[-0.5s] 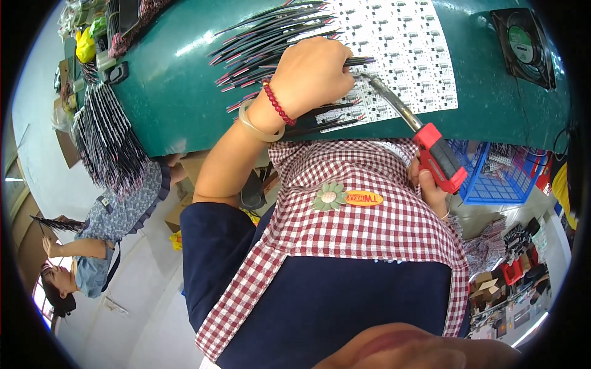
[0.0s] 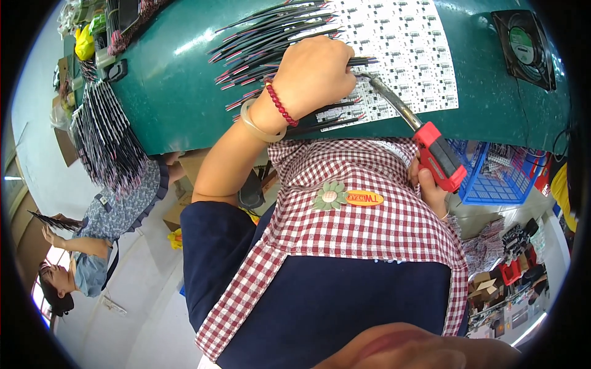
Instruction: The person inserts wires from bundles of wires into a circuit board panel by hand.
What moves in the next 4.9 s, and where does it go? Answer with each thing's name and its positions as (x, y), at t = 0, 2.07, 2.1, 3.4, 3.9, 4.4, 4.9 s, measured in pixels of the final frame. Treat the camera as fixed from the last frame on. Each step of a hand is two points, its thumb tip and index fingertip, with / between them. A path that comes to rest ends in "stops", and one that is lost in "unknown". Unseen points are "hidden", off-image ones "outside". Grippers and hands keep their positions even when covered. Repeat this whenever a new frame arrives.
red soldering gun: (423, 136) (441, 143) (441, 143) (427, 151) (422, 149) (420, 150) (428, 155)
small bunch of black wires: (356, 62) (359, 73) (359, 73) (350, 78) (356, 75) stops
left hand: (346, 70)/(338, 65) (351, 80)/(342, 71) (351, 80)/(341, 71) (349, 88)/(340, 83) (350, 83)/(342, 78) stops
right hand: (416, 170)/(412, 163) (433, 182)/(425, 155) (434, 182)/(428, 148) (418, 186)/(414, 184) (410, 184)/(410, 182) (409, 186)/(409, 178) (416, 190)/(415, 183)

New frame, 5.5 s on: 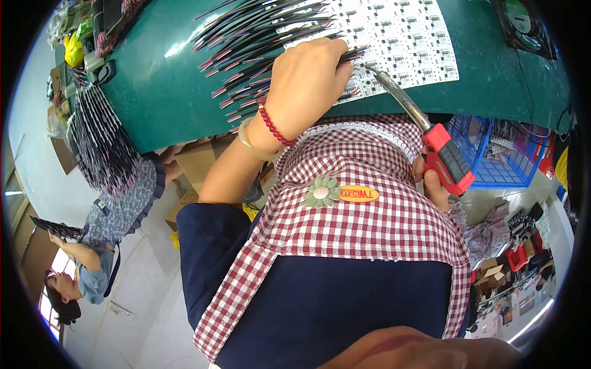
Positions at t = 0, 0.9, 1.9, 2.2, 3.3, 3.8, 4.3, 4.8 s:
red soldering gun: (430, 134) (421, 134) (435, 147) (425, 141) (432, 146) (423, 142) stops
small bunch of black wires: (346, 56) (356, 60) (347, 71) (349, 68) (358, 62) (358, 65) (358, 68) (359, 71)
left hand: (349, 67)/(337, 61) (350, 67)/(341, 61) (350, 79)/(339, 78) (348, 76)/(337, 77) (347, 69)/(337, 67) (349, 73)/(336, 72) stops
right hand: (420, 172)/(417, 167) (412, 170)/(413, 163) (426, 183)/(422, 175) (414, 178)/(413, 171) (417, 180)/(418, 171) (414, 178)/(415, 170) stops

